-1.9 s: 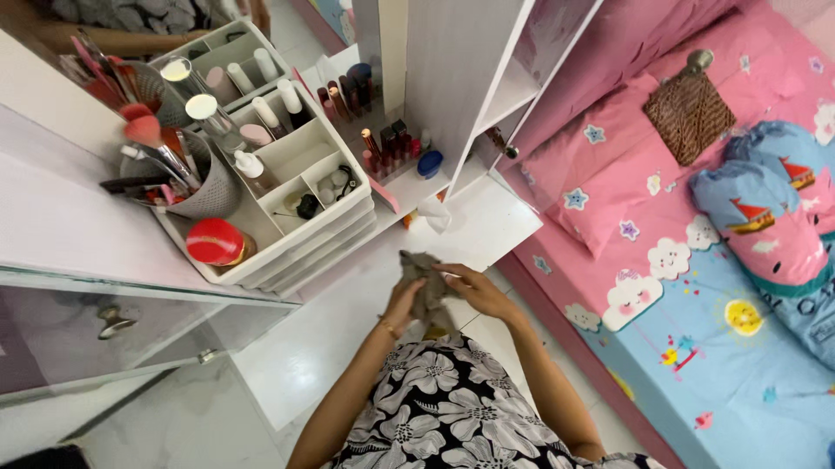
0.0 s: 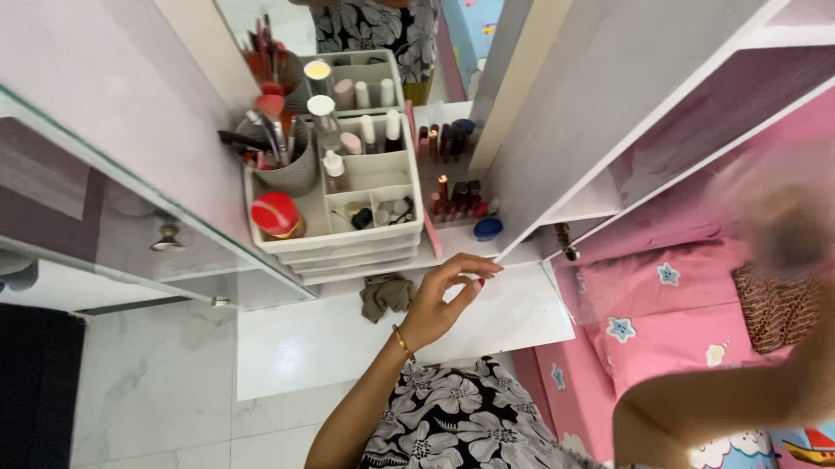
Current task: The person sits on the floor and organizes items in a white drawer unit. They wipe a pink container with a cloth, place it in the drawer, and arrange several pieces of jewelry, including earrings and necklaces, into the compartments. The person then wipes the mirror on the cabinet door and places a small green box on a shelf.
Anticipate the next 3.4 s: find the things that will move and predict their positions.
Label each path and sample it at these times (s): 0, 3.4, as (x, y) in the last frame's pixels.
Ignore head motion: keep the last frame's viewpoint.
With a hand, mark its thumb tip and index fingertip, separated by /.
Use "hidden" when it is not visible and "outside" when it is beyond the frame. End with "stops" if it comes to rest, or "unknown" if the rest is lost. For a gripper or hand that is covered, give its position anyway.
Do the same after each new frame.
clear pinkish perfume bottle: (787, 228) (342, 308)
left hand: (484, 285)/(496, 268) (511, 245)/(539, 243)
right hand: (753, 276)/(807, 235) (833, 98)/outside

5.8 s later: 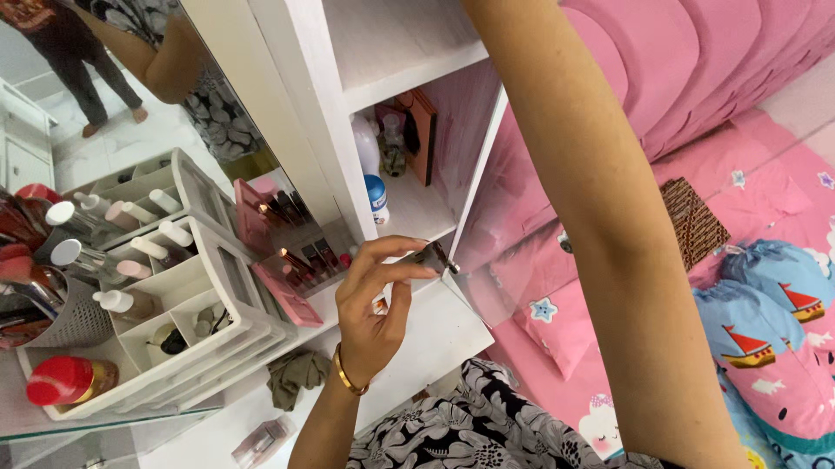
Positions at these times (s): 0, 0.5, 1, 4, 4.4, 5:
left hand: (403, 279)/(426, 271) (396, 276)/(419, 268) (339, 308)/(356, 305) (385, 214)/(401, 222) (402, 258)/(403, 246) (417, 409)/(407, 368)

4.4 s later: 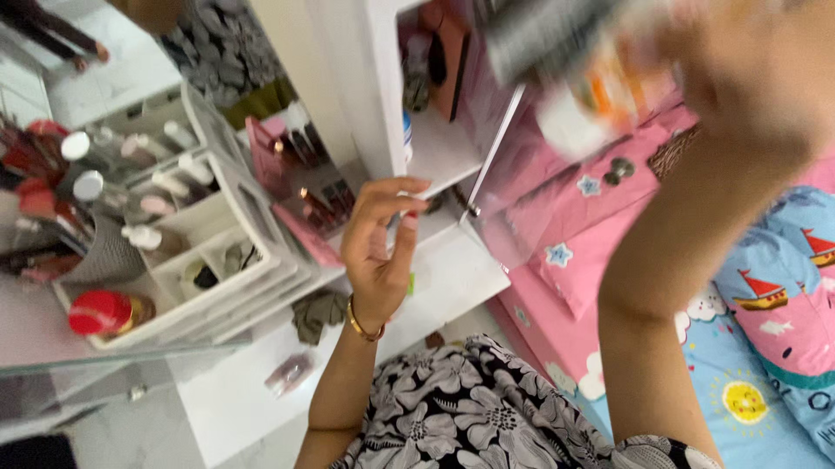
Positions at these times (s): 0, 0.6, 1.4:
white and orange tube: hidden (428, 342) (435, 274)
black and white cosmetic box: hidden (405, 347) (363, 281)
left hand: (417, 214)/(420, 201) (413, 364)/(405, 325) (379, 284)/(349, 266)

